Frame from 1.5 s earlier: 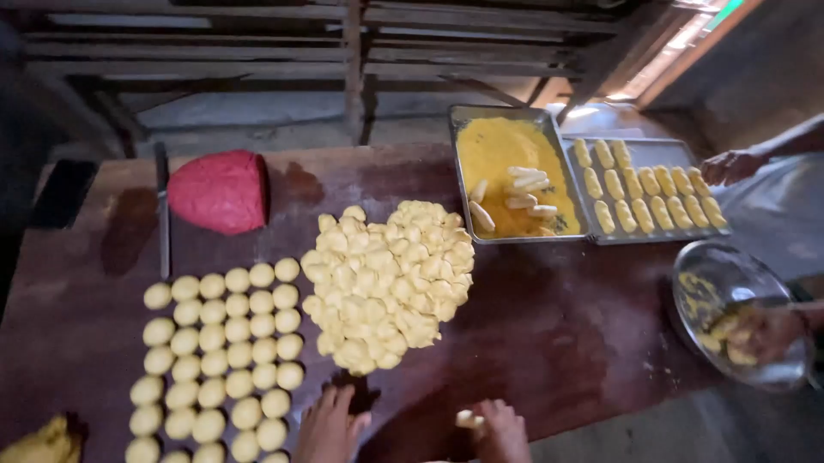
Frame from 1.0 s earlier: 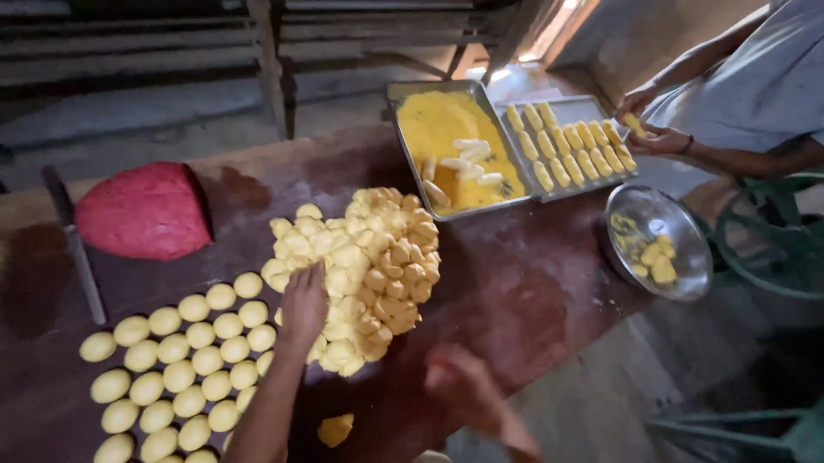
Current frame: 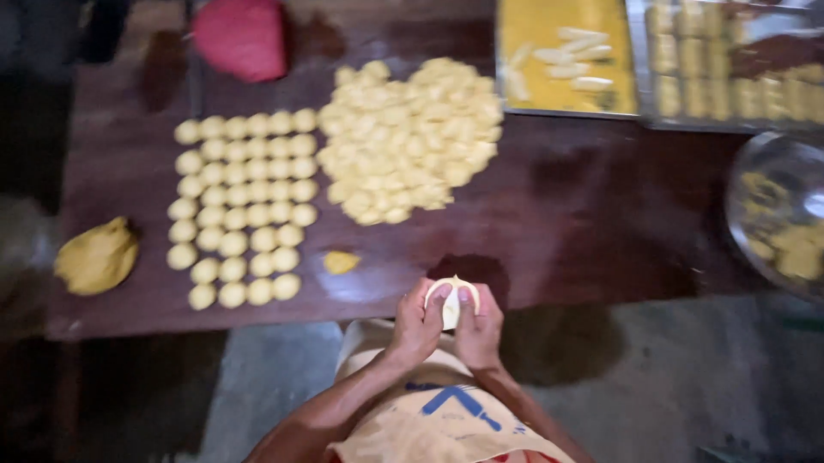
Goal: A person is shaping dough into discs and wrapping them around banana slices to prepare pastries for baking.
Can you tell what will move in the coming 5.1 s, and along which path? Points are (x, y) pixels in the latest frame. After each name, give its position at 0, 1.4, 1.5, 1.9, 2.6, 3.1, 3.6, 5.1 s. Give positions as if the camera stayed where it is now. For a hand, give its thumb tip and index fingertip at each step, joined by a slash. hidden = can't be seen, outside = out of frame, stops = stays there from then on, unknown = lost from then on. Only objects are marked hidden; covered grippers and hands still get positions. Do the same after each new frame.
pale dough piece: (452, 298) (442, 265) (463, 267) (461, 254) (466, 248) (461, 254) (456, 259) (459, 270)
left hand: (445, 285)/(446, 295) (439, 262)/(439, 259) (463, 263)/(460, 259) (458, 252)/(447, 254) (468, 281)/(476, 284) (465, 344)/(472, 292) (460, 239)/(469, 234) (451, 277)/(457, 260)
right hand: (464, 290)/(454, 295) (466, 270)/(469, 254) (465, 268)/(464, 255) (470, 254)/(474, 244) (480, 226)/(491, 220) (439, 209)/(484, 193) (463, 245)/(468, 247) (454, 277)/(466, 263)

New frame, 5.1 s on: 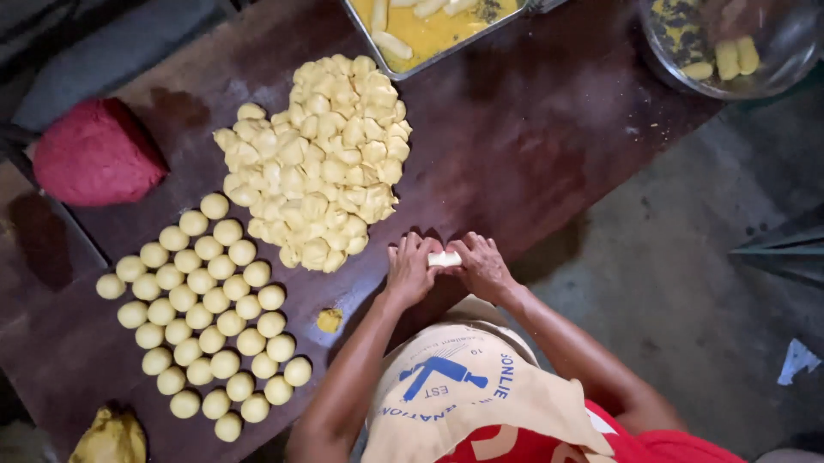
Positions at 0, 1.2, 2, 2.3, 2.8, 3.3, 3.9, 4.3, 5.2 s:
pale dough piece: (444, 258) hidden (432, 241) (447, 50) hidden hidden hidden hidden hidden
pale dough piece: hidden hidden (293, 276) (342, 307) (375, 287) (282, 379) (307, 327) (383, 289) (431, 263)
left hand: (442, 269)/(437, 250) (256, 344)/(246, 330) (290, 272)/(289, 277) (323, 311)/(329, 306) (364, 286)/(382, 291) (263, 385)/(268, 383) (304, 327)/(303, 330) (386, 286)/(384, 279) (423, 265)/(417, 262)
right hand: (444, 269)/(447, 249) (398, 218)/(413, 186) (444, 250)/(436, 237) (461, 79)/(463, 56) (379, 290)/(370, 291) (311, 377)/(303, 362) (337, 336)/(333, 330) (392, 299)/(382, 290) (436, 277)/(442, 256)

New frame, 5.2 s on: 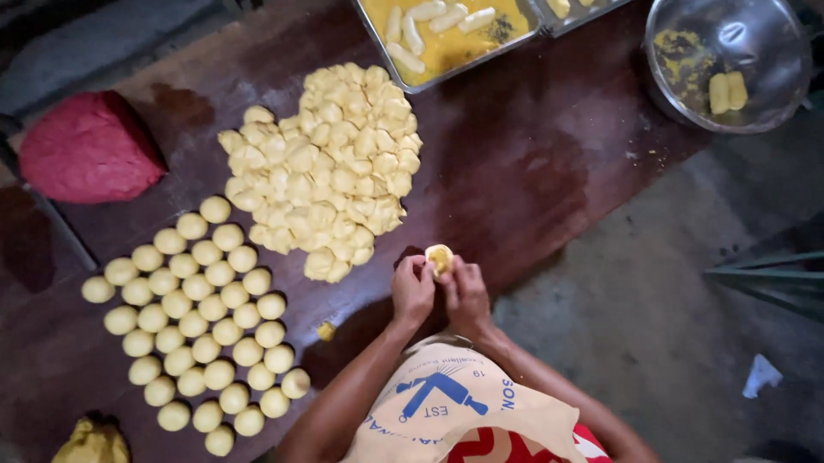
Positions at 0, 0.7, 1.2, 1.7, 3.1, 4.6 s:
pale dough piece: (439, 261) (440, 269) (440, 274) (438, 268) (443, 272) (437, 309)
left hand: (431, 263)/(425, 260) (475, 322)/(455, 287) (463, 309)/(459, 314) (424, 261)/(424, 251) (443, 287)/(437, 264) (304, 285)/(295, 266)
right hand: (445, 276)/(452, 255) (393, 239)/(410, 199) (388, 228)/(404, 189) (433, 255)/(447, 241) (452, 286)/(443, 260) (436, 319)/(442, 308)

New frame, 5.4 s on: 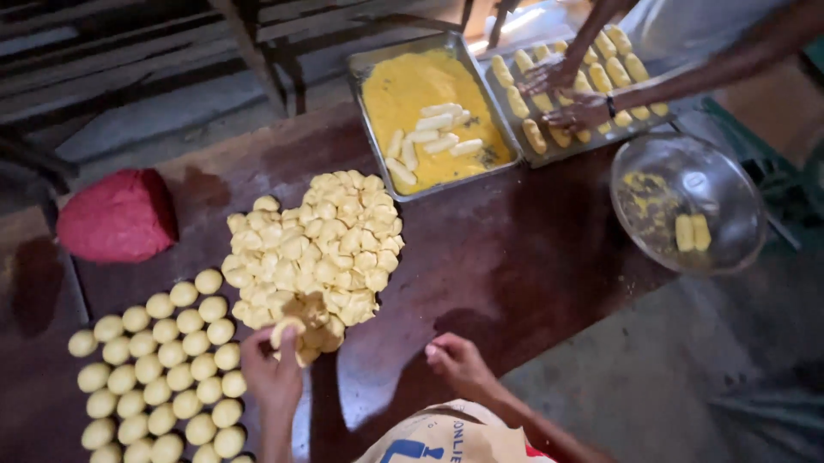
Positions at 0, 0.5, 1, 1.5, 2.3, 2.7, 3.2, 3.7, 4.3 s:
pale dough disc: (288, 334) (304, 403) (89, 444) (253, 443) (353, 413) (378, 371) (327, 364) stops
large lump of yellow filling dough: outside outside outside outside outside outside outside outside (368, 396)
left hand: (289, 328)/(275, 331) (288, 388)/(310, 391) outside (240, 437)/(242, 455) (344, 414)/(340, 407) (369, 377)/(361, 364) outside/(95, 462) outside (355, 395)/(360, 393)
right hand: (428, 349)/(428, 355) (301, 393)/(300, 390) (284, 441)/(278, 404) (305, 409)/(302, 407) (433, 349)/(436, 367) (379, 339)/(390, 350) (363, 343)/(377, 356) (283, 339)/(296, 335) (414, 350)/(412, 363)

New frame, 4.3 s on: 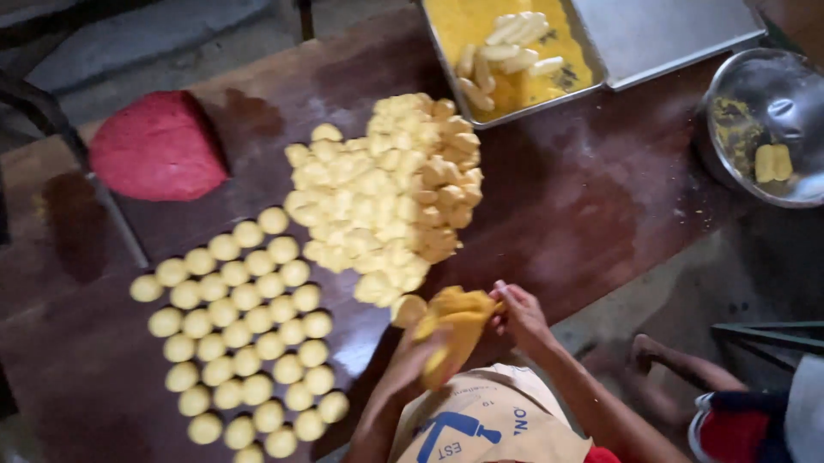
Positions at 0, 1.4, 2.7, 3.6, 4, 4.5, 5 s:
large lump of yellow filling dough: (453, 331) (530, 297) (523, 250) (513, 306) (524, 328) (517, 238) (528, 277)
left hand: (444, 331)/(443, 328) (556, 339)/(539, 303) (497, 240)/(487, 242) (508, 283)/(498, 265) (529, 354)/(523, 327) (509, 236)/(492, 213) (424, 321)/(401, 328)
right hand: (500, 284)/(496, 297) (540, 332)/(542, 299) (502, 237)/(501, 230) (513, 268)/(512, 255) (531, 347)/(534, 318) (516, 225)/(505, 192) (521, 320)/(508, 275)

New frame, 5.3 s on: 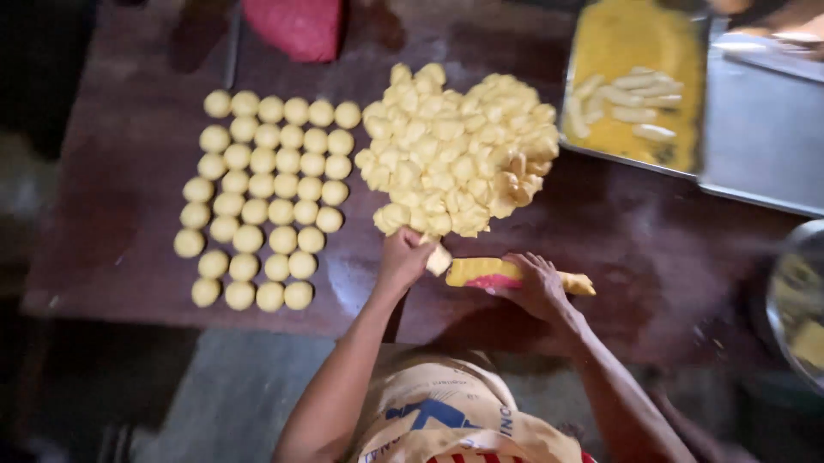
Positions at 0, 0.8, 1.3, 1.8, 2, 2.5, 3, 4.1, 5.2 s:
pale dough disc: (435, 257) (441, 204) (441, 204) (441, 204) (441, 204) (441, 204) (441, 204) (441, 204) (475, 344)
large lump of yellow filling dough: (515, 275) (444, 294) (461, 270) (464, 311) (470, 285) (451, 308) (475, 280) (386, 249) (412, 261)
left hand: (433, 243)/(420, 240) (431, 280)/(425, 248) (426, 258)/(394, 224) (482, 317)/(460, 283) (464, 241)/(431, 210) (443, 323)/(435, 287) (458, 280)/(442, 253) (383, 220)/(360, 222) (471, 330)/(466, 336)
right hand: (489, 294)/(503, 258) (444, 312)/(457, 280) (453, 260)/(472, 226) (480, 328)/(491, 288) (489, 262)/(517, 223) (507, 344)/(529, 317) (562, 277)/(577, 246) (438, 242)/(440, 226) (513, 344)/(505, 340)

